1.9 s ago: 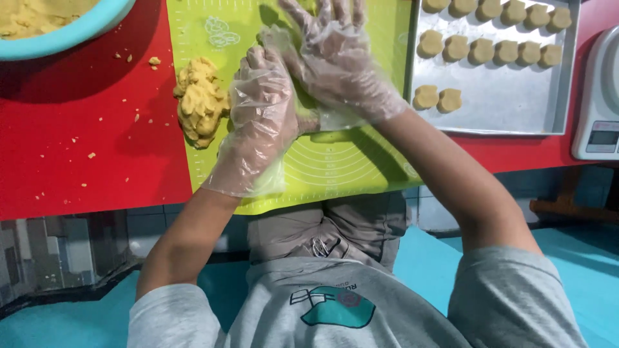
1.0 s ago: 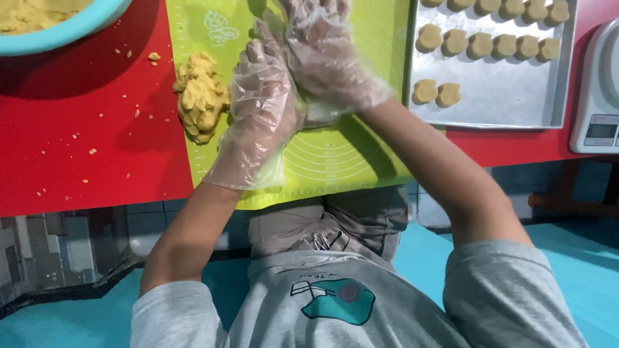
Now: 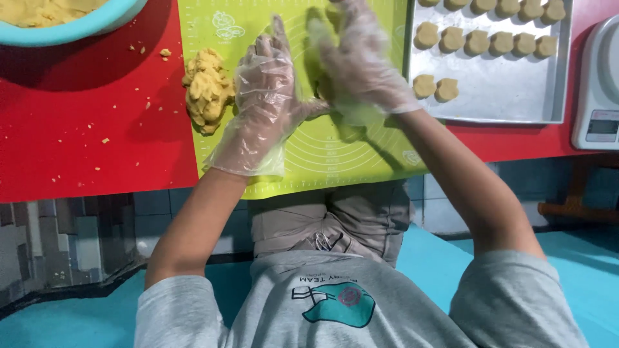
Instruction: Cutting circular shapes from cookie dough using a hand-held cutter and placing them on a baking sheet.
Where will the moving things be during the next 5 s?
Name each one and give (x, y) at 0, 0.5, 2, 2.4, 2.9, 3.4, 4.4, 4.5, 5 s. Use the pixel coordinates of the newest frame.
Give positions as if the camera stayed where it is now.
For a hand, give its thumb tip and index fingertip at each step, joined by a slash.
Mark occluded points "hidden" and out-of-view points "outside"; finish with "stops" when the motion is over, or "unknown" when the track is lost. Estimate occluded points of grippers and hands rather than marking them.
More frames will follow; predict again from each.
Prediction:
left hand: (336, 114)/(275, 16) (326, 120)/(300, 49) (299, 84)/(293, 81) (286, 91)/(262, 91) (302, 111)/(288, 110) (313, 91)/(287, 94) (224, 103)/(185, 77) (228, 106)/(183, 75) (226, 107)/(180, 72)
right hand: (317, 17)/outside (331, 83)/(313, 65) (333, 91)/(337, 100) (348, 103)/(339, 105) (352, 101)/(356, 98) (330, 93)/(340, 109) (224, 66)/(223, 75) (229, 68)/(220, 60) (334, 131)/(320, 63)

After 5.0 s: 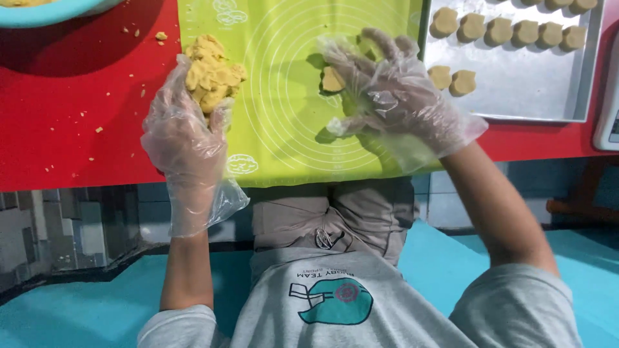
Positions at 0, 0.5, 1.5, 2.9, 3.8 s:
right hand: (340, 129)/(328, 56) (388, 74)/(342, 29) (333, 137)/(307, 82) (340, 92)/(327, 83) (302, 93)/(312, 45)

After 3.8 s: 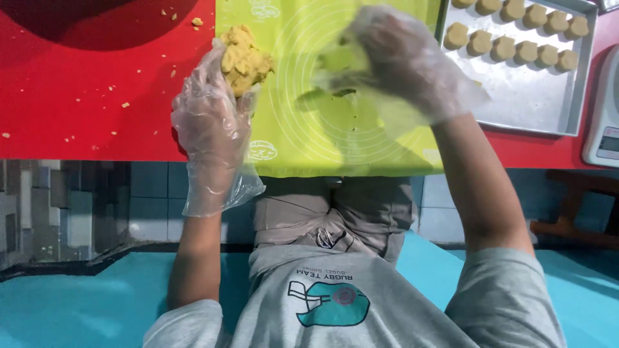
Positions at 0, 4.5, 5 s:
small metal cookie cutter: hidden (391, 56) (406, 22)
small piece of cookie dough: hidden (391, 55) (405, 22)
left hand: (257, 88)/(215, 51) (267, 70)/(246, 27) (360, 20)/(391, 18)
right hand: (327, 87)/(340, 45) (384, 63)/(407, 33) (414, 30)/outside

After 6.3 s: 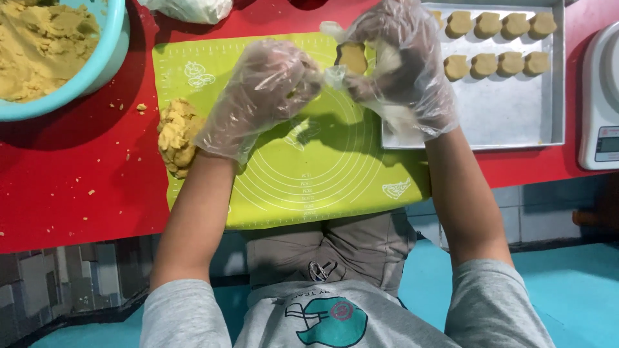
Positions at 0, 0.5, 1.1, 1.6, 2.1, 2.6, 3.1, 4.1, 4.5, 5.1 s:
small metal cookie cutter: (350, 59) (341, 70) (314, 74) (294, 69) (308, 82) (309, 93) (320, 90) (333, 76) (330, 74) (312, 65)
small piece of cookie dough: (352, 59) (341, 70) (313, 73) (294, 67) (308, 81) (310, 93) (321, 89) (333, 75) (330, 72) (312, 64)
left hand: (317, 85)/(304, 73) (311, 52)/(305, 67) (302, 78)/(331, 51) (282, 61)/(303, 42) (299, 91)/(300, 62) (297, 85)/(311, 63) (300, 72)/(309, 68) (309, 77)/(319, 74) (305, 72)/(320, 67) (289, 54)/(322, 63)
right hand: (340, 59)/(353, 39) (324, 75)/(343, 51) (331, 76)/(350, 45) (315, 73)/(299, 87) (333, 70)/(298, 91) (336, 86)/(299, 87) (321, 108)/(304, 84) (330, 96)/(334, 43) (326, 101)/(326, 35) (349, 31)/(352, 45)

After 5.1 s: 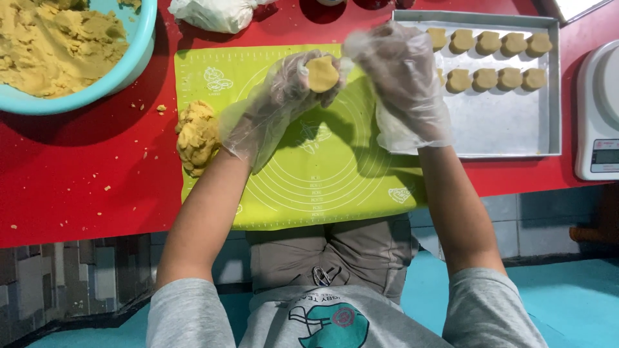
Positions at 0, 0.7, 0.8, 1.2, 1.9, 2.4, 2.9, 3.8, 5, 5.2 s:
small metal cookie cutter: (321, 75) (311, 72) (314, 74) (318, 77) (326, 77) (316, 61) (327, 62) (321, 60) (313, 48) (307, 47)
small piece of cookie dough: (321, 74) (311, 70) (314, 73) (319, 76) (327, 82) (317, 60) (330, 61) stops
left hand: (299, 64)/(330, 73) (304, 72)/(308, 51) (303, 72)/(307, 53) (306, 75)/(311, 63) (310, 73)/(337, 68) (303, 49)/(335, 61) (313, 59)/(334, 51) (310, 60)/(322, 46) (292, 46)/(318, 33) (293, 56)/(304, 27)
right hand: (360, 44)/(362, 57) (352, 88)/(346, 91) (345, 88)/(335, 86) (325, 79)/(313, 84) (317, 68)/(308, 79) (330, 59)/(314, 70) (345, 57)/(320, 61) (346, 64)/(320, 64) (344, 68)/(321, 51) (344, 71)/(320, 53)

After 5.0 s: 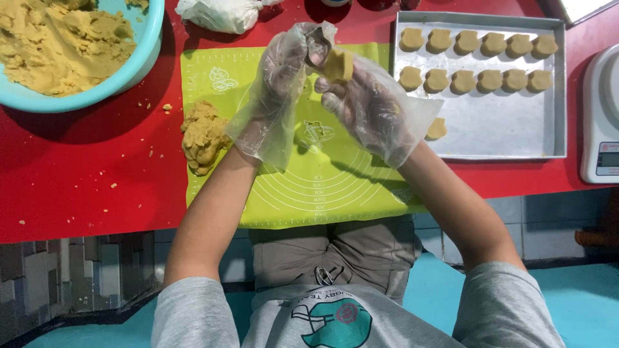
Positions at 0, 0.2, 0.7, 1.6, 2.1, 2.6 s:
small metal cookie cutter: (318, 48) (313, 47) (291, 32) (277, 42) (275, 53) (286, 37)
small piece of cookie dough: (338, 66) (336, 65) (333, 70) (324, 133) (331, 138) (336, 140)
left hand: (298, 46)/(324, 33) (299, 56)/(310, 28) (266, 48)/(287, 22) (255, 30)/(277, 22) (242, 54)/(273, 30) (267, 29)/(286, 21)
right hand: (349, 68)/(327, 52) (349, 71)/(326, 53) (344, 70)/(322, 55) (329, 128)/(343, 100) (348, 138)/(325, 120) (330, 146)/(350, 138)

